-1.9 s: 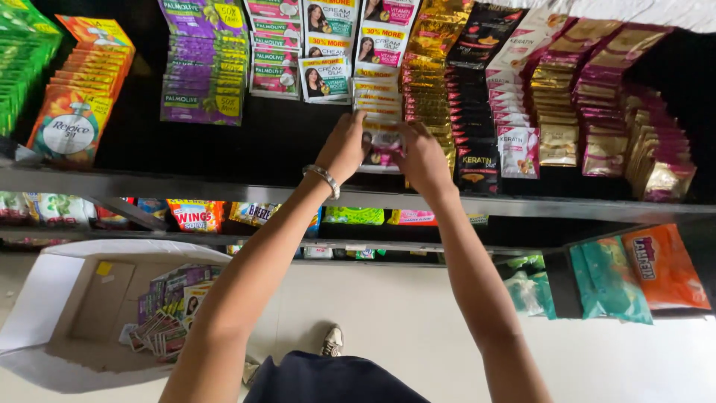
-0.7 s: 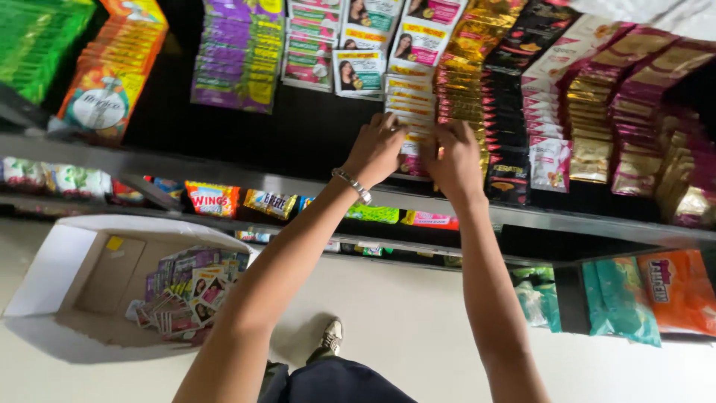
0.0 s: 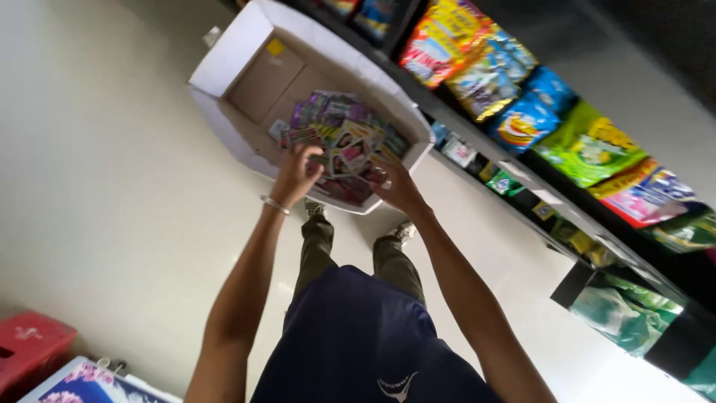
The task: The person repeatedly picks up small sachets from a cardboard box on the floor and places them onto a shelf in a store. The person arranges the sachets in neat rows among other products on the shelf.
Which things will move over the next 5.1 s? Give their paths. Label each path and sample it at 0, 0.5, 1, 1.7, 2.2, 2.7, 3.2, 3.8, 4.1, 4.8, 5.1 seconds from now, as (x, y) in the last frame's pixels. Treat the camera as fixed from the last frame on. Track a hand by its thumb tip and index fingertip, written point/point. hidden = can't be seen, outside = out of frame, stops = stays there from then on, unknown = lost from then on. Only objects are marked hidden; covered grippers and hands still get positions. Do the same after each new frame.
pink Cream Silk sachet: (354, 154) (365, 134) (348, 152) (535, 217) outside outside outside outside outside outside outside
left hand: (325, 167)/(322, 153) (321, 183)/(315, 176) (329, 171)/(315, 140) (511, 195)/(512, 190) outside outside outside outside outside outside (382, 155)/(378, 139)
right hand: (374, 182)/(377, 162) (364, 144)/(386, 126) (359, 152)/(364, 136) (543, 228)/(558, 216) outside outside outside outside outside outside (457, 190)/(463, 159)

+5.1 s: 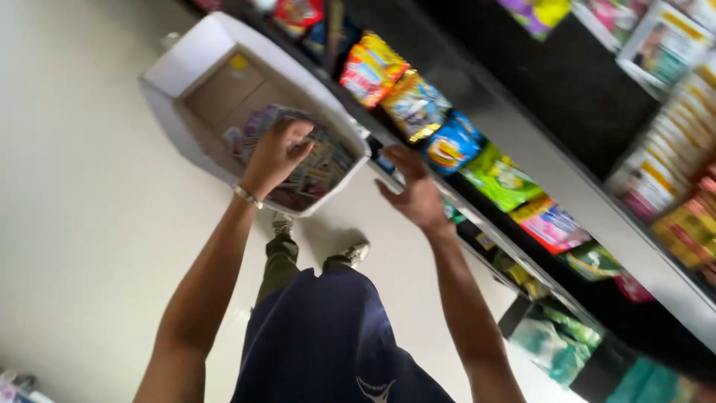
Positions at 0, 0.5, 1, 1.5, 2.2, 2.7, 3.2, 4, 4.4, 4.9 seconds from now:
pink Cream Silk sachet: hidden (330, 162) (339, 167) (294, 171) (403, 208) outside (687, 199) (668, 203) (684, 212) (684, 212)
left hand: (316, 145)/(312, 130) (284, 194)/(281, 180) (286, 191)/(285, 174) (282, 170)/(276, 146) (391, 201)/(406, 177) (697, 229)/outside (660, 175)/(707, 152) (650, 185)/(689, 158) (626, 180)/(656, 161) (321, 167)/(318, 155)
right hand: (381, 183)/(385, 153) (319, 173)/(329, 150) (342, 160)/(348, 151) (298, 173)/(301, 164) (406, 224)/(439, 204) (707, 258)/outside (692, 210)/outside (674, 207)/(700, 196) (681, 216)/(692, 207) (347, 172)/(351, 165)

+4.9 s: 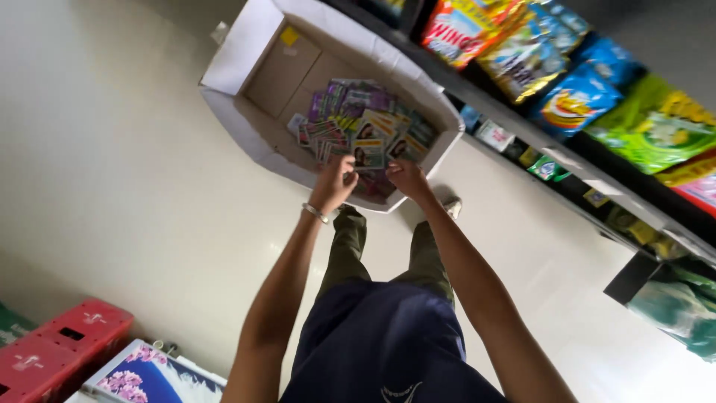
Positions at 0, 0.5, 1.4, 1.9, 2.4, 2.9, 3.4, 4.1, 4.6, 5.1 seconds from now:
green Cream Silk sachet: (368, 153) (359, 146) outside outside outside outside outside outside outside outside
left hand: (357, 174)/(352, 161) (344, 190)/(343, 187) (669, 234)/(708, 205) outside outside outside outside outside outside (687, 156)/outside
right hand: (387, 170)/(390, 161) (369, 148)/(369, 133) (688, 251)/outside outside outside outside outside outside outside (697, 159)/outside

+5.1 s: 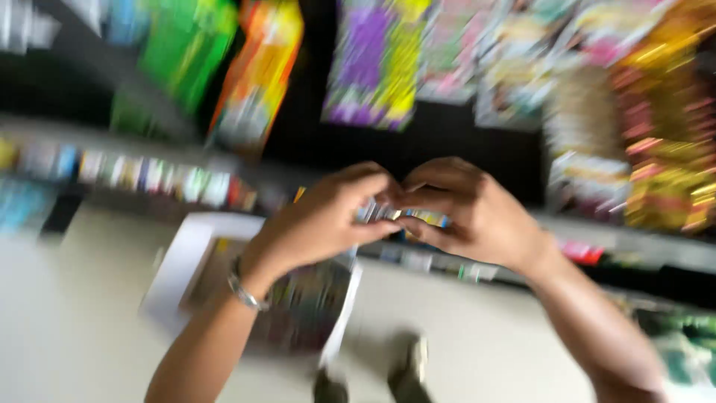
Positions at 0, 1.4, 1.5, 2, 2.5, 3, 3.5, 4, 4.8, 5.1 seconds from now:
green Cream Silk sachet: hidden (337, 296) (323, 314) (404, 260) (565, 114) (549, 39) (527, 78) (531, 85) hidden hidden
left hand: (394, 225)/(392, 198) (293, 315)/(291, 303) (296, 313)/(289, 290) (382, 259)/(377, 242) (598, 100)/(608, 43) (568, 15)/outside (525, 64)/(529, 20) (534, 89)/(532, 44) (309, 302)/(305, 294) (319, 319)/(317, 316)
right hand: (406, 224)/(403, 202) (334, 296)/(332, 284) (326, 312)/(323, 297) (420, 272)/(432, 244) (659, 128)/(703, 75) (612, 27)/outside (573, 72)/(587, 27) (562, 92)/(574, 52) (337, 287)/(338, 283) (344, 288)/(348, 275)

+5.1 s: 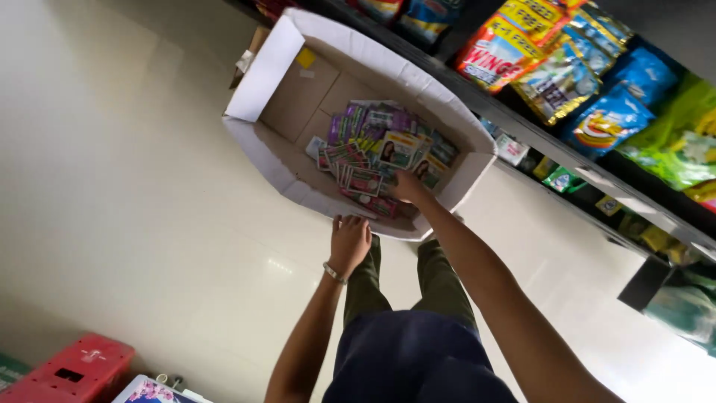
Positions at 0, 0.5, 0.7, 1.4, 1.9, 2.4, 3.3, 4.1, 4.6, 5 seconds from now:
green Cream Silk sachet: (398, 150) (386, 145) (397, 148) (681, 386) hidden outside outside outside outside outside
left hand: (367, 227)/(366, 223) (361, 225)/(358, 221) (363, 227)/(359, 222) (508, 254)/(511, 236) outside outside outside outside (550, 205)/(550, 177) (383, 209)/(378, 204)
right hand: (387, 189)/(394, 175) (392, 160)/(404, 137) (405, 158)/(409, 151) (537, 263)/(554, 239) outside outside outside outside (589, 224)/(599, 209) (414, 172)/(416, 169)

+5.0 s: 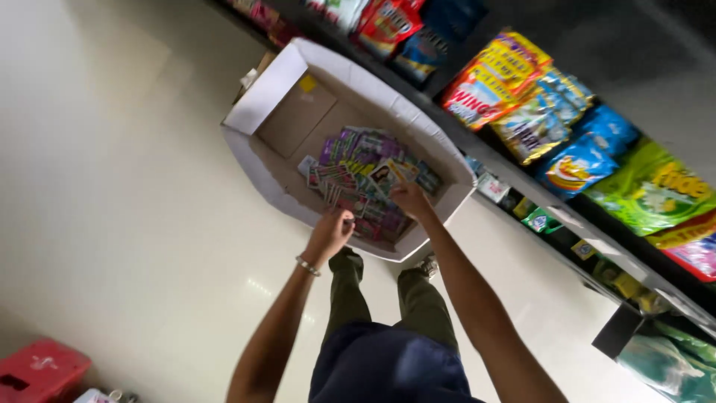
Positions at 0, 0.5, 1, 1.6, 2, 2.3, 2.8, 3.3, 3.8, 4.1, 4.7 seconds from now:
green Cream Silk sachet: (387, 177) (375, 190) (380, 245) outside outside outside outside outside outside outside hidden
left hand: (354, 225)/(350, 220) (346, 241)/(344, 237) (375, 243)/(374, 221) outside outside outside outside outside outside outside (375, 216)/(372, 212)
right hand: (390, 195)/(393, 193) (371, 198)/(380, 195) (392, 258)/(383, 246) outside outside outside outside outside outside outside (405, 199)/(405, 201)

